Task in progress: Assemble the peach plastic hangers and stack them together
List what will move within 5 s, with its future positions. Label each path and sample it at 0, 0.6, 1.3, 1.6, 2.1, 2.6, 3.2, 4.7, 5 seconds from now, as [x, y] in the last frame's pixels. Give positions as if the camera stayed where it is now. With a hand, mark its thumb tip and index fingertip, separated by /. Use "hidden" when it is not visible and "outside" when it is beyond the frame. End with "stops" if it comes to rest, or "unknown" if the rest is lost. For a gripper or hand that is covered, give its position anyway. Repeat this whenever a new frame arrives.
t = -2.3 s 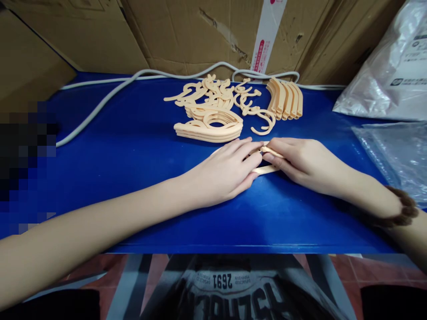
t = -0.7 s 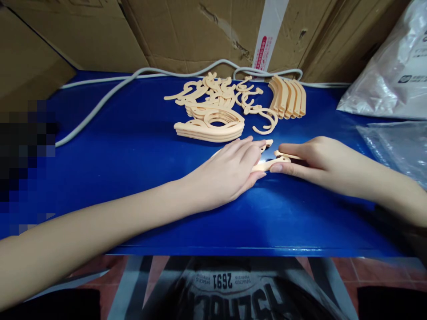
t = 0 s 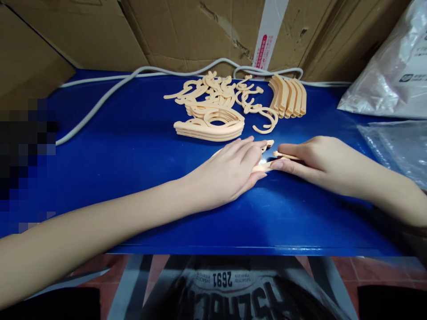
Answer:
peach plastic hanger hook: [288, 156] [288, 157] [284, 163] [283, 164] [283, 165] [283, 165] [283, 165] [287, 156] [288, 156]
right hand: [270, 163]/[289, 170] [269, 169]/[288, 172] [263, 169]/[280, 173] [262, 170]/[282, 173] [261, 170]/[282, 172] [261, 170]/[281, 172] [261, 171]/[283, 173] [264, 158]/[287, 167] [263, 159]/[289, 169]

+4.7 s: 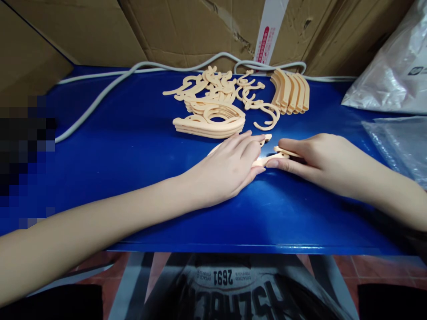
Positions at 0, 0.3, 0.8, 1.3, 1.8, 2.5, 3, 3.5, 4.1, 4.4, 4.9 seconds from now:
peach plastic hanger hook: [289, 153] [290, 153] [289, 155] [288, 156] [286, 158] [285, 160] stops

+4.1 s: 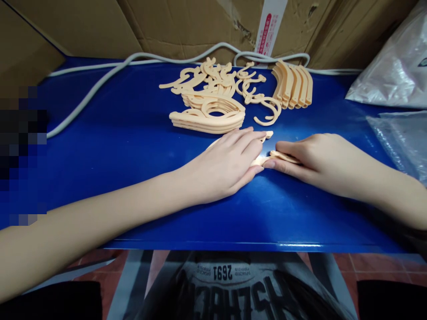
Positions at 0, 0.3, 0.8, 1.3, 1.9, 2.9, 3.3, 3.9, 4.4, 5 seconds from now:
peach plastic hanger hook: [285, 157] [285, 157] [286, 157] [285, 157] [285, 157] [286, 156] [284, 148] [286, 151] [285, 154] [282, 156]
right hand: [261, 158]/[287, 168] [265, 153]/[290, 167] [264, 155]/[289, 167] [265, 155]/[289, 167] [264, 155]/[288, 168] [263, 157]/[273, 157] [264, 155]/[270, 151] [264, 155]/[277, 161] [263, 158]/[284, 165] [261, 162]/[281, 165]

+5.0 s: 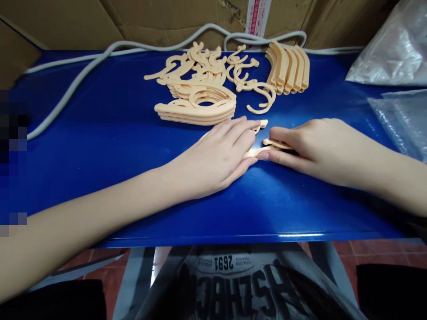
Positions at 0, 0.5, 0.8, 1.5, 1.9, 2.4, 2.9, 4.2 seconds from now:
right hand: [256, 153]/[278, 155] [256, 150]/[278, 154] [257, 147]/[286, 154] [258, 147]/[289, 157] [257, 147]/[291, 156] [256, 151]/[287, 158] stops

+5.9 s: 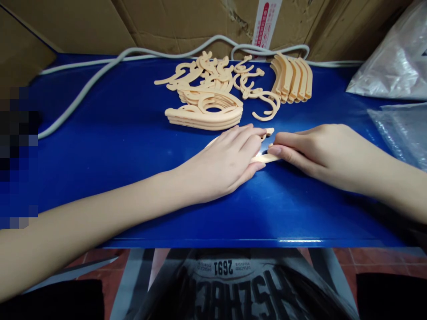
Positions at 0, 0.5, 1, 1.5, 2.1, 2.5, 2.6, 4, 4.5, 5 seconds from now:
peach folding hanger body: [245, 148] [245, 148] [245, 149] [246, 151] [247, 158] [243, 164] [243, 165] [250, 155] [251, 150] [249, 143]
peach plastic hanger hook: [284, 149] [283, 151] [282, 151] [282, 153] [289, 141] [289, 151] [289, 156] [299, 135] [291, 135] [297, 130]
left hand: [264, 162]/[259, 158] [263, 164]/[258, 159] [263, 162]/[262, 156] [269, 159]/[266, 161] [262, 162]/[271, 149] [268, 190]/[261, 137] [271, 194]/[262, 136] [264, 170]/[264, 166] [266, 162]/[259, 166] [264, 155]/[256, 161]
right hand: [270, 149]/[277, 158] [266, 155]/[284, 163] [268, 154]/[282, 162] [265, 156]/[273, 162] [268, 154]/[276, 145] [267, 164]/[268, 153] [267, 166]/[262, 157] [267, 145]/[295, 141] [277, 140]/[281, 142] [268, 146]/[292, 146]

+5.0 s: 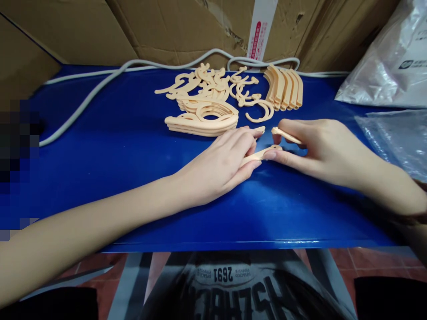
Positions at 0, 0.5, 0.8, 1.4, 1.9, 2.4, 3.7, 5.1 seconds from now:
peach plastic hanger hook: [287, 136] [282, 150] [282, 147] [279, 152] [278, 153] [277, 154] stops
left hand: [257, 159]/[250, 164] [257, 160]/[251, 164] [258, 160]/[251, 164] [258, 163]/[254, 163] [258, 164]/[254, 162] [256, 166]/[253, 162] [252, 169]/[256, 158] [251, 170]/[256, 155]
right hand: [260, 151]/[284, 150] [261, 151]/[282, 162] [258, 150]/[281, 160] [258, 158]/[277, 165] [257, 158]/[276, 165] [256, 160]/[277, 165] [256, 166]/[277, 164] [255, 165]/[276, 164]

